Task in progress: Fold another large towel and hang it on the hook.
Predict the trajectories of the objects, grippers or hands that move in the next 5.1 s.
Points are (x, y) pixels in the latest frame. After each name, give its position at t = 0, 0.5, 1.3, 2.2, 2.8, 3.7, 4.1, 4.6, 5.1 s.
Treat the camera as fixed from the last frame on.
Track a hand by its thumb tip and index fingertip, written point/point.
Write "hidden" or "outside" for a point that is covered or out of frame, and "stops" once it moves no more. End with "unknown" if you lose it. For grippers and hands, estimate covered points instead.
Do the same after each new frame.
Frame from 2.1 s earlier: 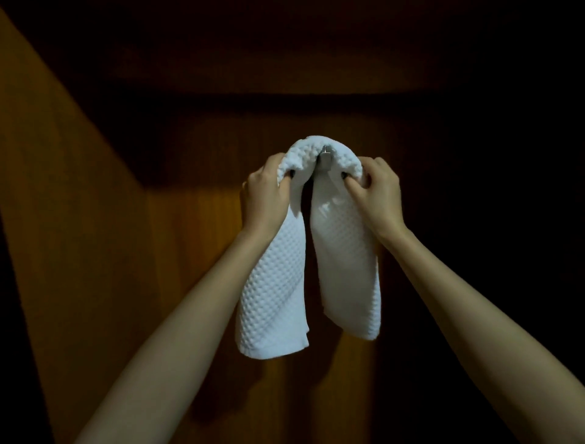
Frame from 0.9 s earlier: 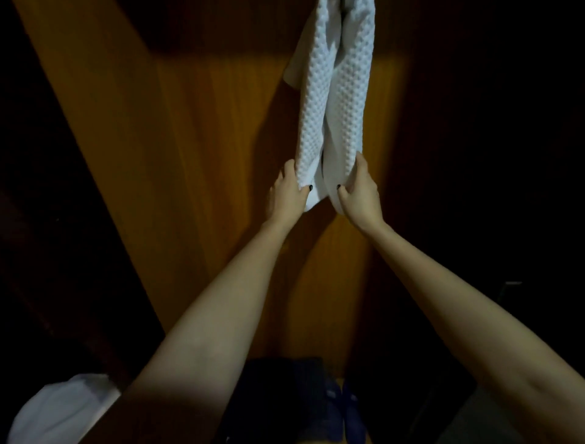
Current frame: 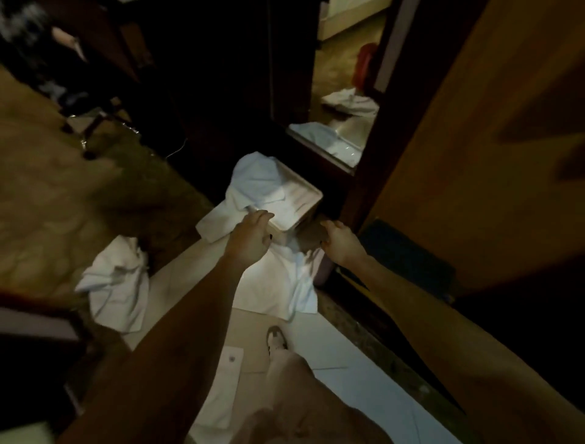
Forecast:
white textured towel with embossed logo: (249, 188) (249, 188) (251, 182) (231, 163) (239, 129) (202, 108) (207, 155) (261, 286) (402, 437)
left hand: (267, 236)/(270, 216) (235, 188)/(233, 174) (254, 201)/(250, 193) (220, 157)/(222, 151) (221, 55)/(230, 46) (185, 26)/(185, 40) (210, 51)/(213, 60) (266, 226)/(259, 219) (339, 351)/(334, 355)
right hand: (324, 242)/(324, 225) (281, 198)/(282, 187) (276, 194)/(283, 194) (240, 130)/(238, 126) (223, 28)/(215, 22) (257, 9)/(247, 9) (222, 71)/(213, 49) (302, 204)/(303, 203) outside

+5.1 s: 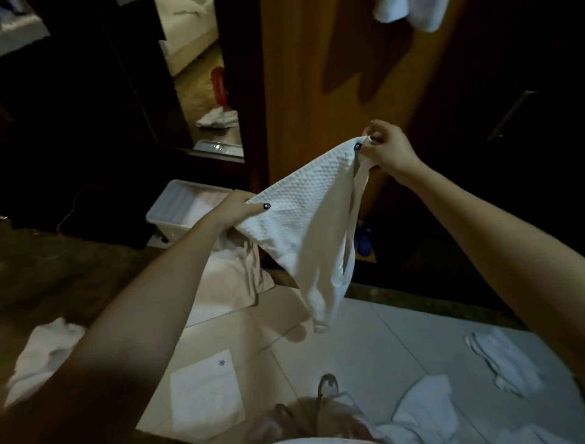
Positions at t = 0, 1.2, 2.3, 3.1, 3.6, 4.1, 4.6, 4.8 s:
white textured towel with embossed logo: (315, 224) (405, 203) (394, 160) (410, 179) (448, 185) (449, 176) (437, 172) (442, 180)
left hand: (268, 208)/(266, 211) (409, 93)/(418, 97) (385, 35)/(392, 40) (356, 44)/(355, 53) (398, 26)/(404, 28) outside/(488, 25) (471, 44)/(481, 16) (460, 68)/(482, 23)
right hand: (362, 146)/(362, 139) (440, 98)/(446, 109) (482, 122)/(502, 118) (500, 54)/(512, 52) (574, 38)/(581, 46) (501, 37)/(505, 33) (473, 52)/(476, 50) (468, 59)/(471, 62)

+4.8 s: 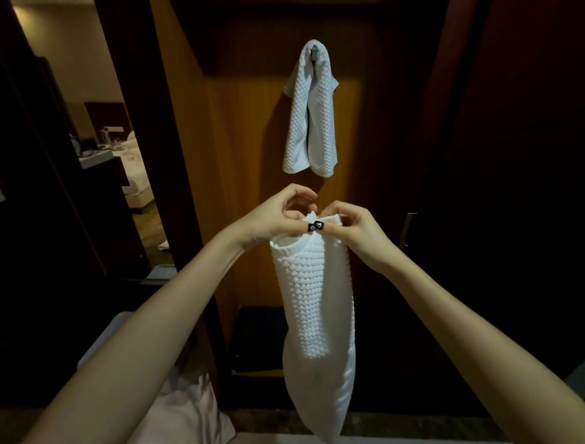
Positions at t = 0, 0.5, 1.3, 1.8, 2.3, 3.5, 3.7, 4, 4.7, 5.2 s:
white textured towel with embossed logo: (319, 325) (325, 330) (337, 318) (334, 303) (309, 306) (332, 252) (343, 284) (335, 275) (320, 272) (312, 264)
left hand: (311, 230)/(317, 200) (313, 223)/(312, 214) (312, 227)/(299, 210) (323, 170)/(307, 161) (310, 148)/(294, 135) (320, 135)/(312, 124) (319, 194)/(317, 179) (312, 184)/(311, 164) (288, 171)/(296, 167) (279, 168)/(304, 168)
right hand: (313, 225)/(316, 227) (319, 224)/(322, 224) (346, 200)/(343, 200) (369, 163)/(372, 158) (336, 174)/(335, 160) (349, 208)/(348, 195) (347, 188)/(356, 185) (357, 219)/(362, 219) (330, 239)/(341, 243) (334, 238)/(329, 239)

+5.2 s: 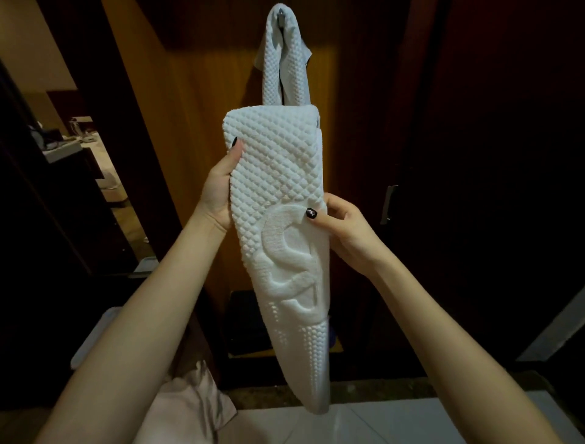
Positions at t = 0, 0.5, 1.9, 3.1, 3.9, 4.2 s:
white textured towel with embossed logo: (286, 243) (304, 260) (299, 219) (321, 263) (322, 244) (311, 224)
left hand: (244, 144)/(272, 142) (269, 196)/(279, 194) (258, 108)/(278, 106) (285, 187)/(301, 193) (266, 156)/(282, 155) (250, 144)/(264, 141)
right hand: (306, 214)/(303, 216) (298, 173)/(312, 185) (321, 228)/(317, 238) (323, 224)/(319, 227) (359, 256)/(350, 263) (362, 258)/(353, 268)

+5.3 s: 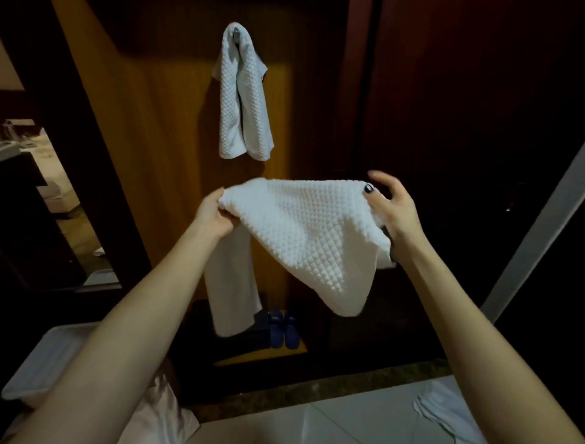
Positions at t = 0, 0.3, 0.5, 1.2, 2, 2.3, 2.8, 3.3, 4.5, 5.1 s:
white textured towel with embossed logo: (292, 229) (258, 254) (263, 275) (276, 277) (266, 294) (249, 300) (227, 308) (278, 281) (267, 289) (310, 300)
left hand: (228, 191)/(241, 190) (241, 215)/(256, 224) (215, 206)/(234, 214) (256, 218)/(244, 214) (257, 218)/(250, 230) (239, 207)/(226, 220) (214, 232)/(207, 247) (227, 249)/(212, 267) (224, 214)/(234, 207) (275, 239)/(283, 216)
right hand: (364, 188)/(365, 177) (288, 171)/(284, 168) (266, 193)/(269, 187) (287, 195)/(293, 198) (323, 219)/(311, 210) (308, 224)/(285, 221) (278, 224)/(296, 228) (281, 210)/(296, 214) (314, 206)/(325, 217) (313, 229)/(302, 223)

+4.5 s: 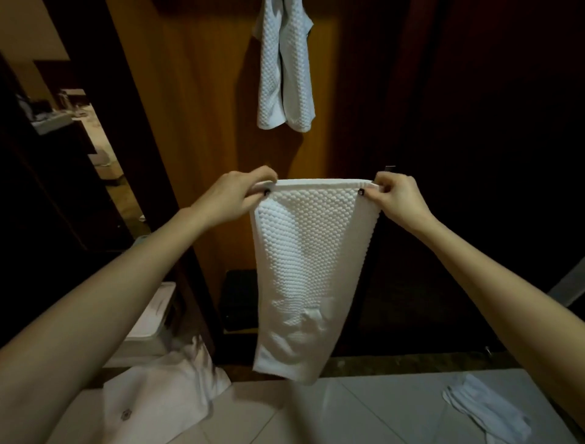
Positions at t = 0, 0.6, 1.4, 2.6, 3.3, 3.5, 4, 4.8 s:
white textured towel with embossed logo: (306, 275) (352, 290) (304, 282) (286, 231) (291, 228) (303, 233) (308, 207) (303, 245)
left hand: (264, 191)/(275, 183) (317, 220)/(327, 196) (315, 178)/(317, 170) (259, 101)/(259, 99) (282, 237)/(269, 238) (292, 269)/(278, 268) (290, 251)/(281, 254) (289, 226)/(294, 200)
right hand: (365, 186)/(376, 199) (362, 213)/(349, 205) (321, 196)/(317, 187) (300, 182)/(348, 125) (304, 117)/(310, 113) (316, 123)/(321, 122) (328, 106)/(327, 104) (341, 121)/(334, 129)

